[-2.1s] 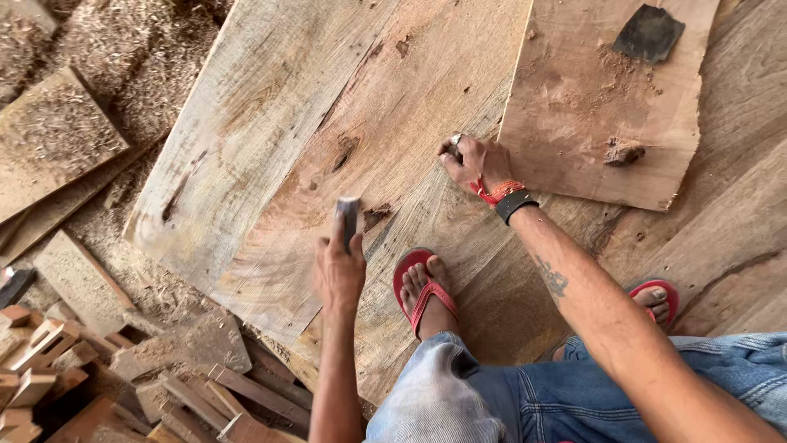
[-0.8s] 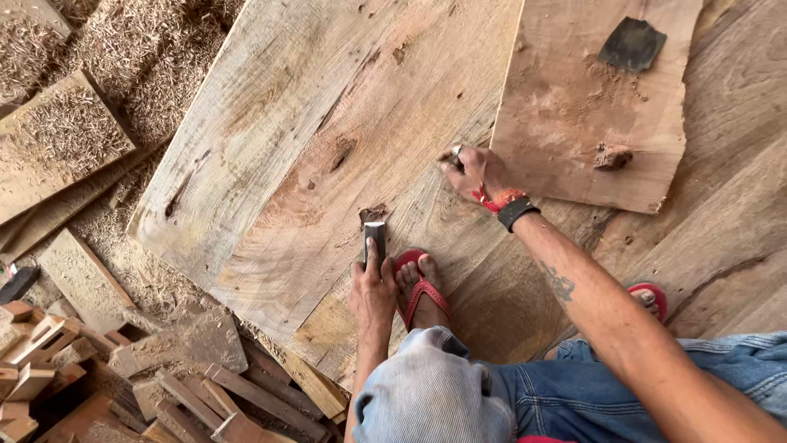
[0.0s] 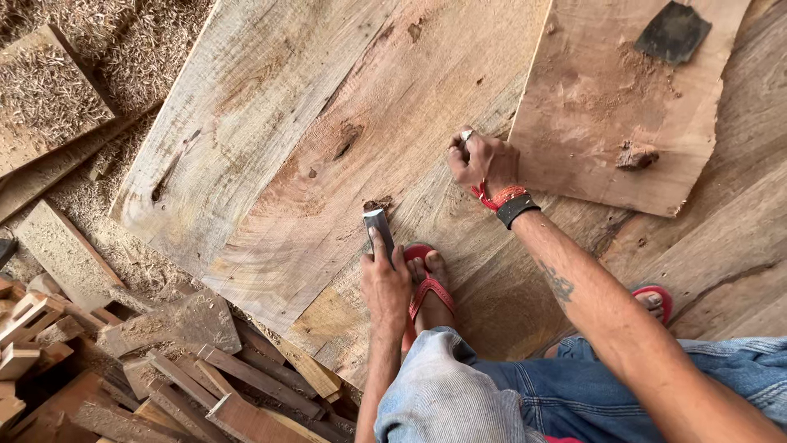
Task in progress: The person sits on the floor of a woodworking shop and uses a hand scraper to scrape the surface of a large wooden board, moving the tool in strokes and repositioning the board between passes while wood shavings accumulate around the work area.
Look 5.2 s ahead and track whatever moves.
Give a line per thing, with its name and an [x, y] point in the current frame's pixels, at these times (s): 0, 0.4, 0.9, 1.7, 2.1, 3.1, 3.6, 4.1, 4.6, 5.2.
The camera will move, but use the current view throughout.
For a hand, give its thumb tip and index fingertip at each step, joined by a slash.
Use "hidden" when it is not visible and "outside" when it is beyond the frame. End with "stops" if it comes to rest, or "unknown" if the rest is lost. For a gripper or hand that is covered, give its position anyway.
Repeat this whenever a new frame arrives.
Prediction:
chisel with orange-red handle: [387, 258] [353, 268] [296, 190] [399, 276] [387, 260] [468, 237] [376, 234] [395, 231] [475, 198] [497, 195]
small plywood mixing board with wood filler: [625, 89] [625, 89] [625, 89] [625, 89] [625, 89] [625, 89] [625, 89] [625, 89] [600, 90] [605, 91]
left hand: [400, 248]/[371, 229] [377, 265]/[369, 233] [328, 205]/[352, 192] [409, 256]/[382, 225] [387, 230]/[346, 219] [455, 226]/[418, 222] [349, 203]/[357, 184] [378, 195]/[402, 187] [503, 200]/[534, 172] [533, 183]/[535, 167]
right hand: [458, 146]/[456, 143] [457, 147]/[455, 141] [460, 148]/[458, 144] [458, 150]/[459, 144] [453, 147]/[452, 144] [489, 255]/[467, 231] [443, 240]/[430, 214] [703, 84]/[751, 63] [643, 91]/[679, 85] [649, 89]/[681, 84]

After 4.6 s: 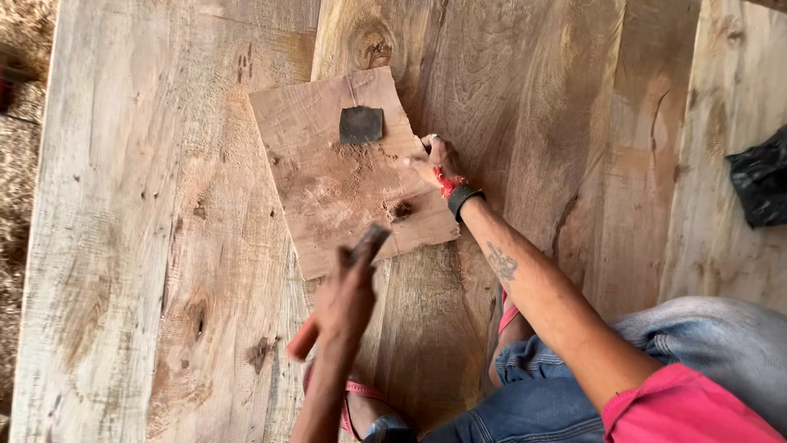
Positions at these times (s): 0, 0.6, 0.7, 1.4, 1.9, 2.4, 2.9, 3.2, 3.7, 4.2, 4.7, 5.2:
chisel with orange-red handle: [337, 290] [362, 272] [361, 270] [224, 380] [230, 385] [213, 419] [211, 381] [221, 390] [213, 414] [215, 440] [190, 407] [177, 369]
small plywood mixing board with wood filler: [350, 172] [351, 173] [352, 173] [363, 158] [381, 151] [373, 152] stops
left hand: [361, 277]/[367, 242] [382, 246]/[375, 234] [384, 249]/[378, 240] [207, 355]/[194, 341] [251, 371]/[221, 343] [226, 407]/[208, 364] [226, 353]/[202, 330] [234, 371]/[216, 344] [230, 382]/[214, 358] [224, 401]/[215, 363] [202, 367]/[196, 345] [186, 347]/[168, 327]
right hand: [391, 150]/[414, 131] [392, 147]/[411, 132] [394, 147]/[409, 131] [420, 136]/[427, 131] [452, 141]/[458, 138] [441, 139]/[449, 139] [432, 138]/[443, 137] [441, 138]/[451, 138] [435, 137]/[444, 135] [436, 137]/[445, 137] [441, 141]/[448, 139] [434, 138]/[443, 137]

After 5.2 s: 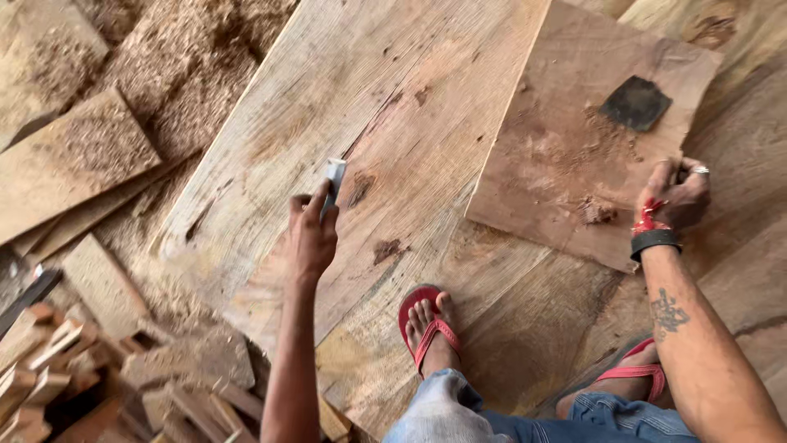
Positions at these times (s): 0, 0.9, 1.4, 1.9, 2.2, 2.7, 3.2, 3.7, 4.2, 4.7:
chisel with orange-red handle: [318, 219] [299, 216] [298, 230] [351, 212] [353, 230] [355, 215] [364, 196] [327, 178] [278, 177] [288, 142]
small plywood mixing board with wood filler: [594, 133] [586, 134] [577, 136] [579, 135] [582, 136] [579, 135] [575, 138] [572, 137] [588, 144] [596, 141]
left hand: [334, 207]/[328, 181] [328, 197]/[325, 176] [323, 203]/[330, 188] [354, 187]/[341, 175] [358, 200]/[343, 179] [361, 182]/[355, 183] [366, 171]/[348, 161] [343, 167]/[349, 153] [306, 170]/[325, 155] [330, 161]/[341, 148]
right hand: [670, 159]/[677, 163] [662, 155]/[669, 159] [658, 150]/[664, 155] [660, 154]/[667, 160] [658, 153]/[667, 155] [658, 155]/[665, 157] [657, 154]/[660, 157] [650, 149]/[656, 153] [666, 166]/[673, 166] [675, 163]/[685, 165]

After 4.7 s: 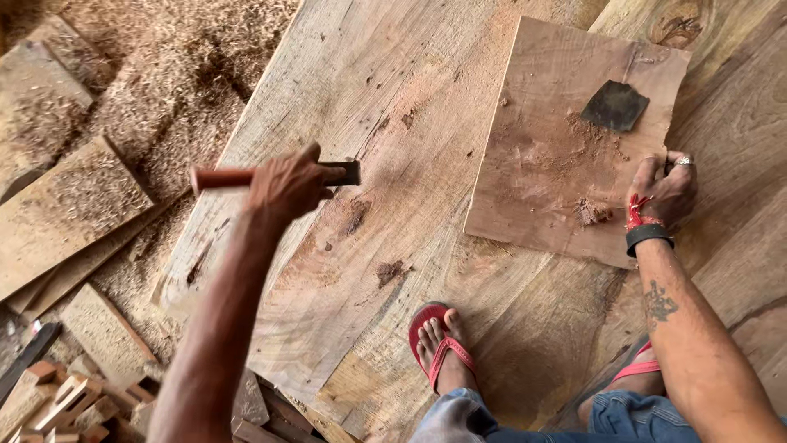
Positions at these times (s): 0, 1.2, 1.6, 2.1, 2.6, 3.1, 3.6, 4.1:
chisel with orange-red handle: [277, 176] [263, 210] [259, 308] [402, 285] [461, 275] [479, 263] [328, 278] [252, 331]
small plywood mixing board with wood filler: [577, 141] [577, 138] [574, 141] [550, 161] [526, 162] [518, 163] [510, 151] [492, 159]
left hand: [321, 189]/[330, 175] [299, 197]/[306, 193] [300, 278]/[293, 253] [404, 256]/[412, 241] [498, 253]/[502, 227] [513, 250]/[509, 234] [334, 267]/[342, 239] [211, 319]/[229, 312]
right hand: [654, 156]/[664, 156] [669, 156]/[676, 158] [660, 149]/[667, 149] [638, 132]/[638, 151] [586, 134]/[580, 139] [594, 143]/[597, 154] [593, 132]/[596, 132] [602, 89]/[624, 72]

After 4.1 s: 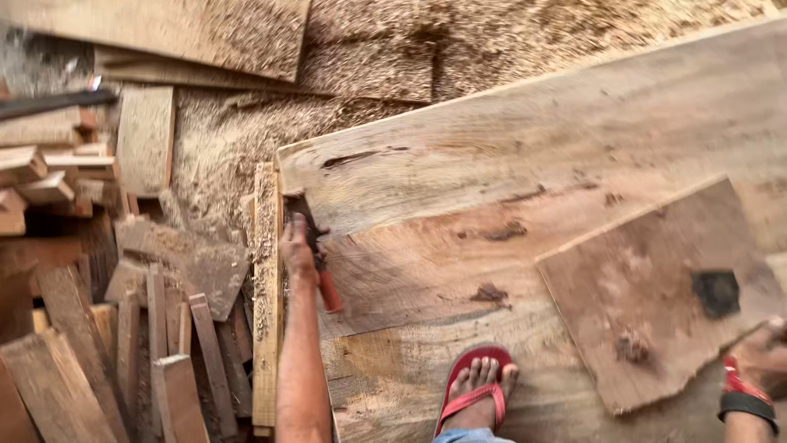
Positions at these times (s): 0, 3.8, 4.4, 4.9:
small plywood mixing board with wood filler: [662, 295] [648, 285] stops

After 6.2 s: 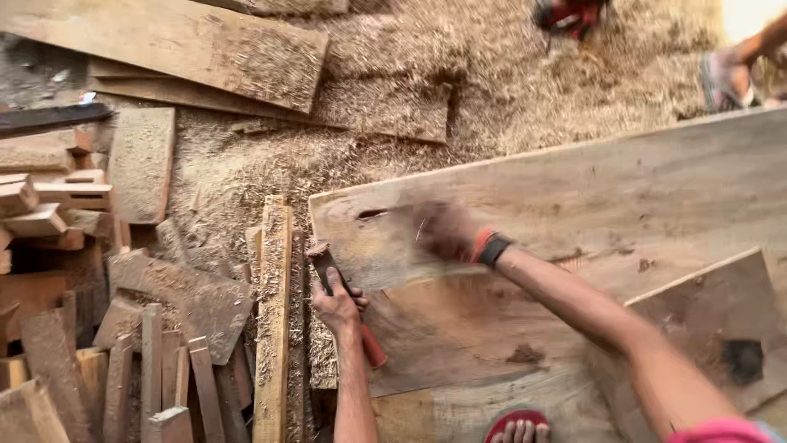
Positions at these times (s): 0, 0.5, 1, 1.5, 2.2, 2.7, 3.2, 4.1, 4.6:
chisel with orange-red handle: [347, 308] [349, 303] [361, 271] [371, 262] [406, 297] [513, 348] [554, 349] [551, 373] [550, 386]
small plywood mixing board with wood filler: [695, 351] [695, 351] [695, 351] [695, 351] [695, 351] [697, 374] [644, 338] [687, 343] [716, 348]
left hand: [330, 268]/[336, 277] [330, 265]/[338, 275] [364, 249]/[349, 233] [378, 248]/[360, 224] [402, 270]/[408, 257] [529, 314]/[534, 299] [560, 345]/[565, 326] [451, 247]/[444, 230] [558, 391]/[578, 369]
right hand: [416, 242]/[421, 219] [512, 241]/[540, 192] [490, 272]/[514, 231] [488, 277]/[510, 234] outside [753, 356]/[763, 347] [654, 381]/[673, 374] [676, 390]/[660, 361] [673, 398]/[648, 371]

